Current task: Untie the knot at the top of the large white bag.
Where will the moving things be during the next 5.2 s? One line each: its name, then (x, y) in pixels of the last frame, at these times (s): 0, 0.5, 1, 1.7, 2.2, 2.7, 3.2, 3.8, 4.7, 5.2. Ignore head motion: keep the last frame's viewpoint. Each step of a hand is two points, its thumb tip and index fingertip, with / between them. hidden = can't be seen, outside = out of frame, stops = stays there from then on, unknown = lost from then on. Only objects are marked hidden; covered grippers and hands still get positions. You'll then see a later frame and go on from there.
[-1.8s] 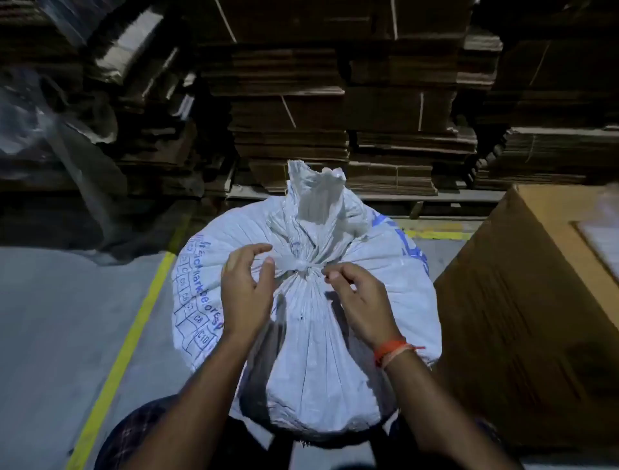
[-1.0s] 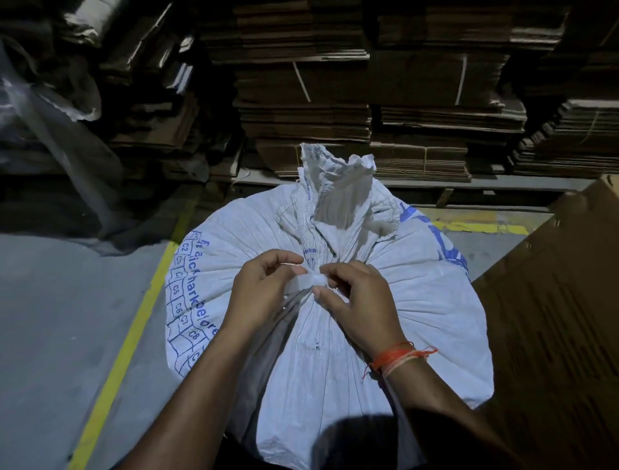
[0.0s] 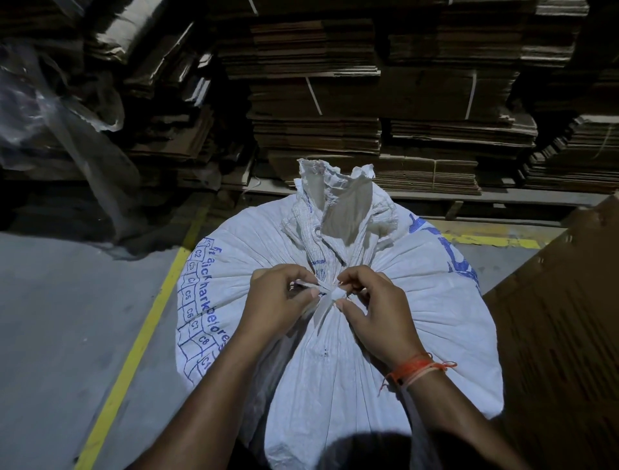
left hand: (319, 290)/(316, 284) (321, 294)/(325, 293) (316, 295)/(324, 298) (323, 295)/(326, 300) (329, 296)/(330, 303) (324, 292)/(323, 296) stops
right hand: (340, 301)/(339, 283) (340, 300)/(341, 289) (334, 308)/(341, 298) stops

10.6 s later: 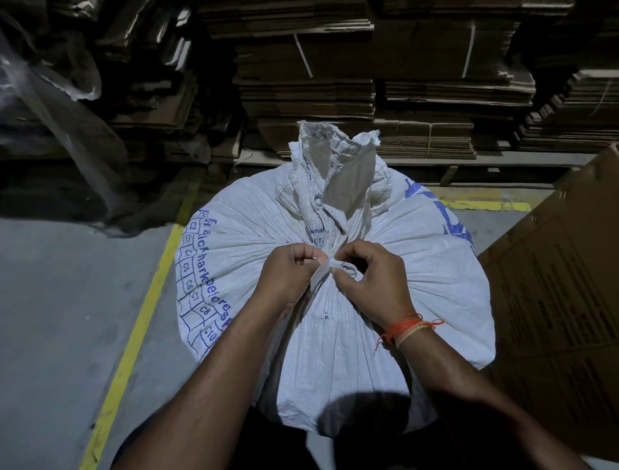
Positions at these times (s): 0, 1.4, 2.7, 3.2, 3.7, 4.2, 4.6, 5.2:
right hand: (336, 270)/(338, 265) (335, 269)/(338, 264) (337, 272)/(338, 264) (338, 270)/(340, 264) (335, 272)/(347, 269) (358, 281)/(369, 282) (353, 274)/(373, 279) (354, 266)/(354, 268)

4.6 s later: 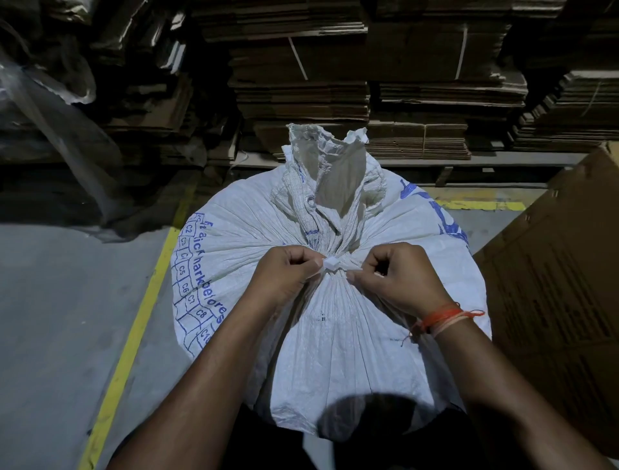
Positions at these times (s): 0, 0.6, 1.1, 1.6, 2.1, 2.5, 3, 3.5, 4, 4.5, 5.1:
right hand: (348, 275)/(369, 280) (350, 267)/(349, 269) (346, 270)/(347, 272) stops

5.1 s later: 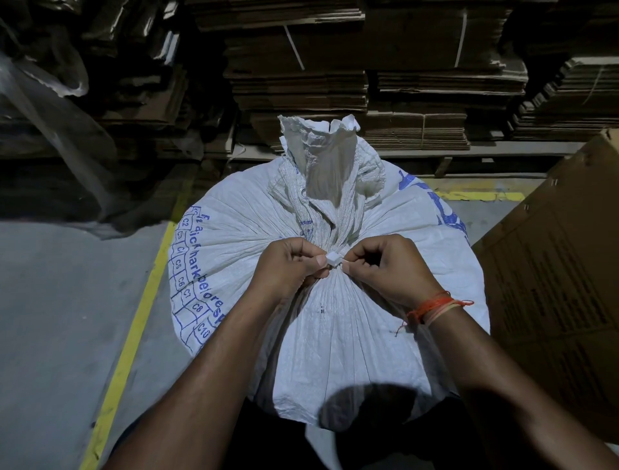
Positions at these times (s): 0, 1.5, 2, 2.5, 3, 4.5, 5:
left hand: (323, 261)/(324, 262) (323, 261)/(324, 262) (324, 261)/(324, 261) (323, 261)/(324, 262) (323, 263)/(324, 263) (323, 259)/(324, 262) (327, 259)/(312, 251)
right hand: (345, 267)/(348, 267) (347, 265)/(349, 267) (352, 266)/(353, 266) (342, 264)/(345, 266) (343, 263)/(345, 266) (350, 265)/(338, 258) (359, 256)/(355, 248)

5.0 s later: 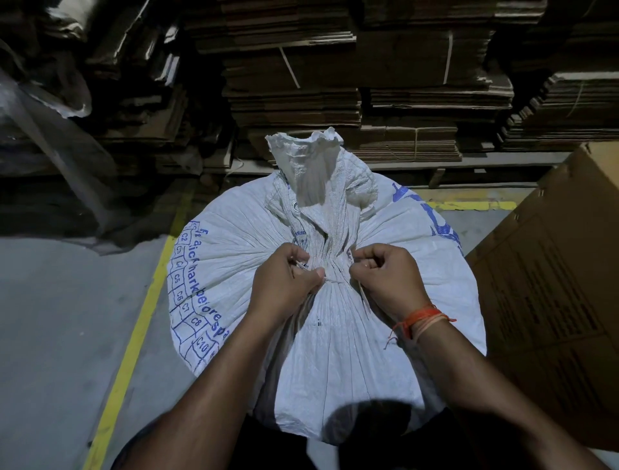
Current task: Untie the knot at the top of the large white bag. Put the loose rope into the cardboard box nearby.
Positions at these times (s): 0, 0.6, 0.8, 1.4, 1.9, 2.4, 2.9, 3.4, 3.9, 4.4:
white tie rope: (334, 279) (358, 273) (371, 271) (380, 269) (422, 263) (434, 258) (422, 256) (569, 193) outside outside
left hand: (324, 271)/(309, 264) (344, 274)/(348, 263) (359, 268)/(366, 256) (354, 253)/(352, 253) (370, 238)/(369, 240) (408, 265)/(426, 255) (393, 256)/(393, 249) (514, 245)/(513, 240) outside outside
right hand: (354, 268)/(351, 259) (383, 290)/(376, 282) (396, 293)/(388, 286) (425, 291)/(418, 290) (501, 283)/(497, 273) (477, 278)/(472, 271) (468, 284)/(469, 272) outside outside outside

